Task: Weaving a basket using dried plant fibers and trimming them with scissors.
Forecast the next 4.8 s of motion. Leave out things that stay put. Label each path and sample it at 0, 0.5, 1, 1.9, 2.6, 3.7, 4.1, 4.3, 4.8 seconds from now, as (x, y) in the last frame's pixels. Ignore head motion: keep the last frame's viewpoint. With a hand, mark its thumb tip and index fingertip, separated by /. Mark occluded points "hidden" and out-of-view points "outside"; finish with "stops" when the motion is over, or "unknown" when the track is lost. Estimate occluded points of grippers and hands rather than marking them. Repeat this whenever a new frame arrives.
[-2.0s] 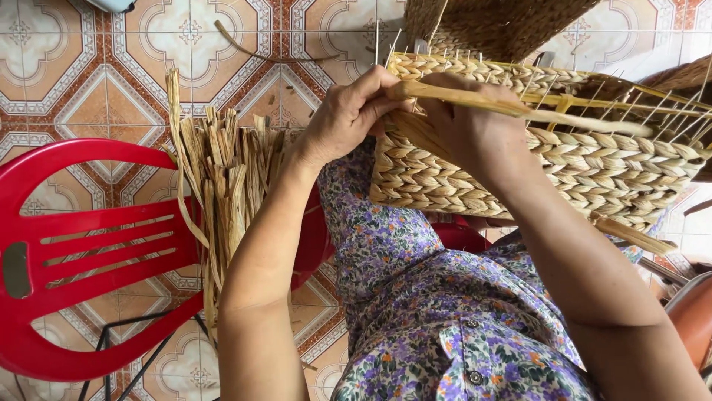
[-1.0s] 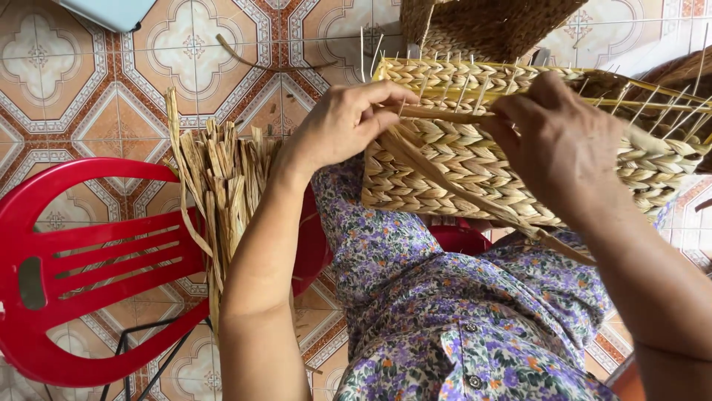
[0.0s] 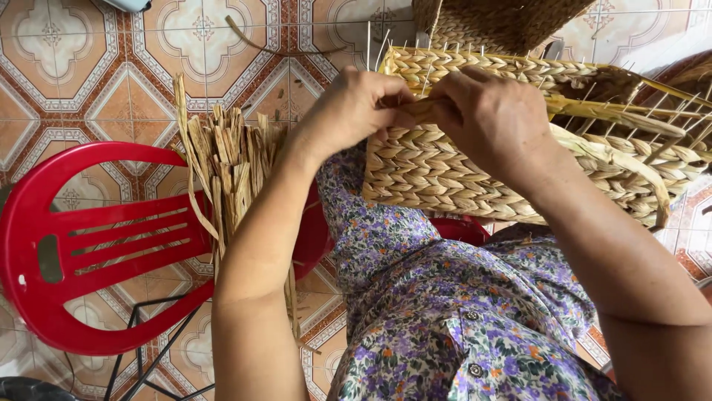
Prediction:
left hand: (411, 123)/(418, 114) (399, 103)/(392, 101) (408, 103)/(411, 100) (416, 114)/(411, 100) (416, 104)/(411, 104) (406, 96)/(406, 94) (439, 108)/(436, 107) (441, 108)/(432, 105) (442, 104)/(443, 104)
right hand: (431, 108)/(443, 100) (436, 154)/(430, 136) (414, 148)/(414, 132) (422, 171)/(437, 155) (449, 125)/(462, 119) (505, 148)/(525, 137) (496, 142)/(502, 139) (487, 123)/(492, 115) (453, 139)/(460, 133)

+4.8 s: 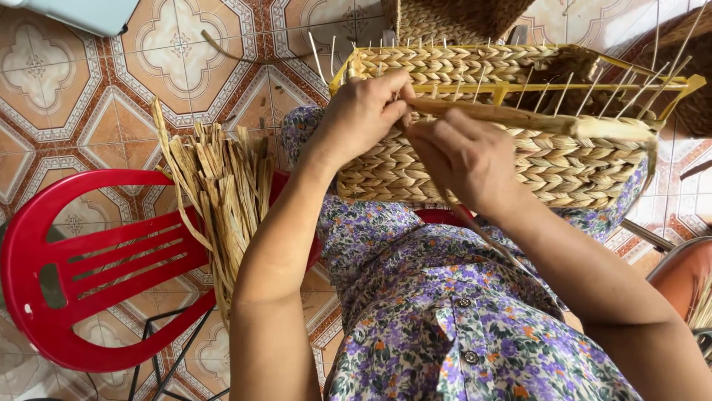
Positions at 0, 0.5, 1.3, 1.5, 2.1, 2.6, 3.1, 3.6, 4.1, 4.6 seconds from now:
left hand: (407, 100)/(407, 99) (404, 95)/(404, 99) (415, 104)/(406, 104) (416, 99)/(412, 97) (428, 101)/(431, 97) (446, 119)/(441, 106) (430, 104)/(434, 101) (451, 112)/(458, 107) (444, 110)/(449, 87) (453, 103)/(452, 101)
right hand: (417, 136)/(422, 129) (479, 137)/(494, 129) (439, 117)/(441, 102) (432, 115)/(430, 102) (488, 129)/(515, 125) (496, 125)/(507, 119) (456, 106)/(459, 94) (511, 135)/(537, 130) (491, 179)/(474, 163) (468, 114)/(475, 110)

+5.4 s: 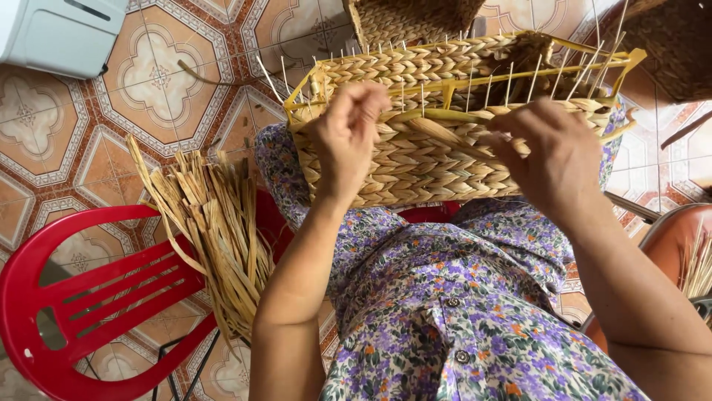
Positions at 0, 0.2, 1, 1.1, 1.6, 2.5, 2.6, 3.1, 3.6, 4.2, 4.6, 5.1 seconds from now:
partly woven basket with yellow frame: (454, 120) (453, 121) (454, 122) (449, 124) (446, 127) (448, 121) (446, 121) (440, 117) (444, 118) (435, 120) (432, 113) (436, 118)
left hand: (390, 96)/(394, 91) (422, 109)/(421, 85) (434, 142)/(429, 125) (431, 138)/(430, 120) (420, 131)/(417, 117) (455, 96)/(455, 103) (456, 104)/(455, 111) (455, 120)/(444, 103) (392, 116)/(401, 119) (537, 60)/(571, 41) (446, 96)/(461, 84) (441, 103)/(442, 99)
right hand: (479, 141)/(491, 127) (485, 159)/(491, 145) (443, 117)/(437, 98) (456, 69)/(446, 58) (454, 88)/(453, 91) (538, 44)/(525, 44) (534, 41)/(525, 42) (690, 48)/(675, 53) (541, 145)/(526, 134) (485, 119)/(481, 89) (506, 150)/(492, 139) (461, 115)/(461, 99)

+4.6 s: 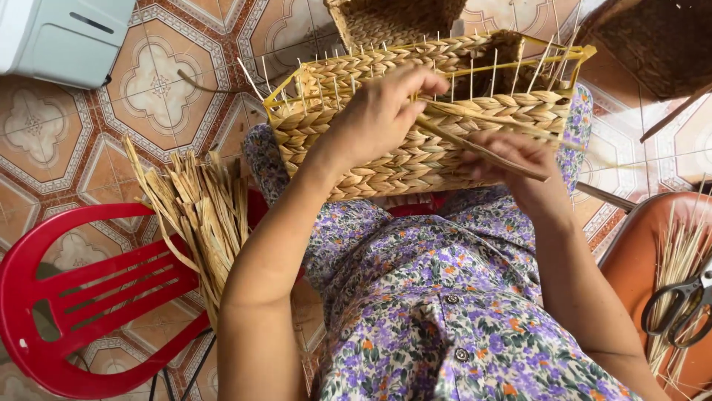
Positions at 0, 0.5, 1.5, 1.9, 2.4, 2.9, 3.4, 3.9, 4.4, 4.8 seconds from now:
partly woven basket with yellow frame: (423, 116) (427, 121) (425, 120) (441, 124) (436, 127) (439, 123) (431, 128) (431, 128) (427, 120) (427, 120)
long dried fiber strand: hidden hidden hidden hidden (199, 240) (180, 223) (415, 110) (520, 154) (667, 215) (588, 158)
left hand: (434, 97)/(447, 85) (430, 105)/(431, 101) (446, 96)/(449, 89) (365, 125)/(367, 110) (209, 224)/(198, 226) (132, 177)/(140, 171) (394, 131)/(402, 116) (460, 165)/(462, 147) (439, 110)/(437, 99) (425, 127)/(424, 122)
right hand: (493, 150)/(481, 140) (449, 116)/(449, 101) (489, 136)/(506, 120) (546, 136)/(564, 101) (558, 138)/(556, 130) (564, 126)/(560, 121) (457, 147)/(457, 105) unknown

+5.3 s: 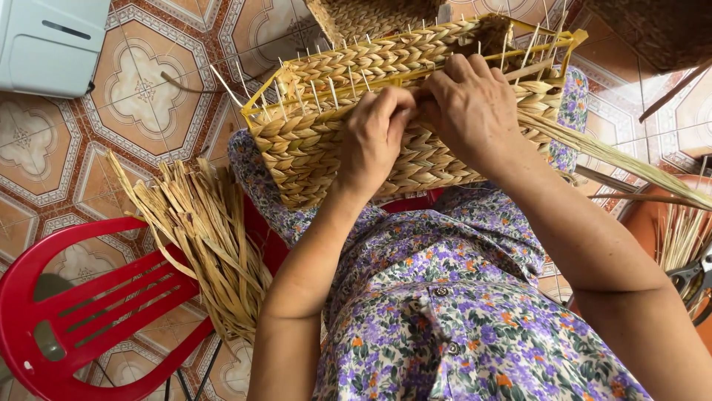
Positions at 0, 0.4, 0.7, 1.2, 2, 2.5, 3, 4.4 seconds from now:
long dried fiber strand: (578, 140) (574, 138) (526, 125) (577, 156) (537, 115) (506, 115) (504, 114) (553, 145)
left hand: (411, 111)/(409, 105) (425, 92)/(416, 83) (445, 108)/(442, 99) (425, 99)/(420, 92) (417, 103)/(424, 88) (461, 102)/(460, 88) (470, 117)/(472, 91) (410, 128)/(408, 125)
right hand: (416, 115)/(433, 90) (438, 163)/(443, 154) (500, 77)/(504, 73) (453, 97)/(453, 85) (527, 96)/(513, 97) (517, 116)/(503, 107) (482, 126)/(486, 92) (426, 119)/(427, 96)

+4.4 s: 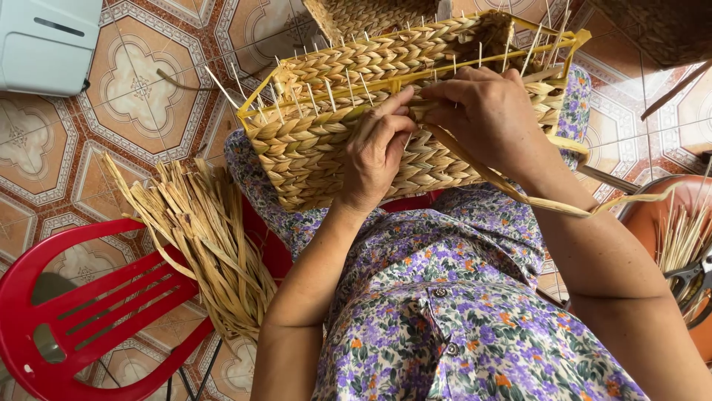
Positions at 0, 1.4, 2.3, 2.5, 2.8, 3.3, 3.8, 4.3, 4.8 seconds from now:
long dried fiber strand: (556, 143) (561, 165) (460, 138) (640, 130) (516, 33) (494, 21) (506, 89) (559, 160) (574, 100)
left hand: (411, 126)/(409, 124) (437, 96)/(436, 95) (444, 88)/(444, 79) (458, 111)/(462, 103) (456, 91)/(446, 92) (447, 90)/(448, 79) (453, 88)/(460, 85) (451, 93)/(464, 88) (452, 98)/(467, 80)
right hand: (427, 117)/(427, 93) (444, 127)/(448, 112) (465, 160)/(479, 148) (497, 118)/(511, 114) (480, 108)/(483, 98) (465, 100)/(475, 100) (517, 84)/(513, 64) (601, 205)/(612, 183) (656, 97)/(671, 86)

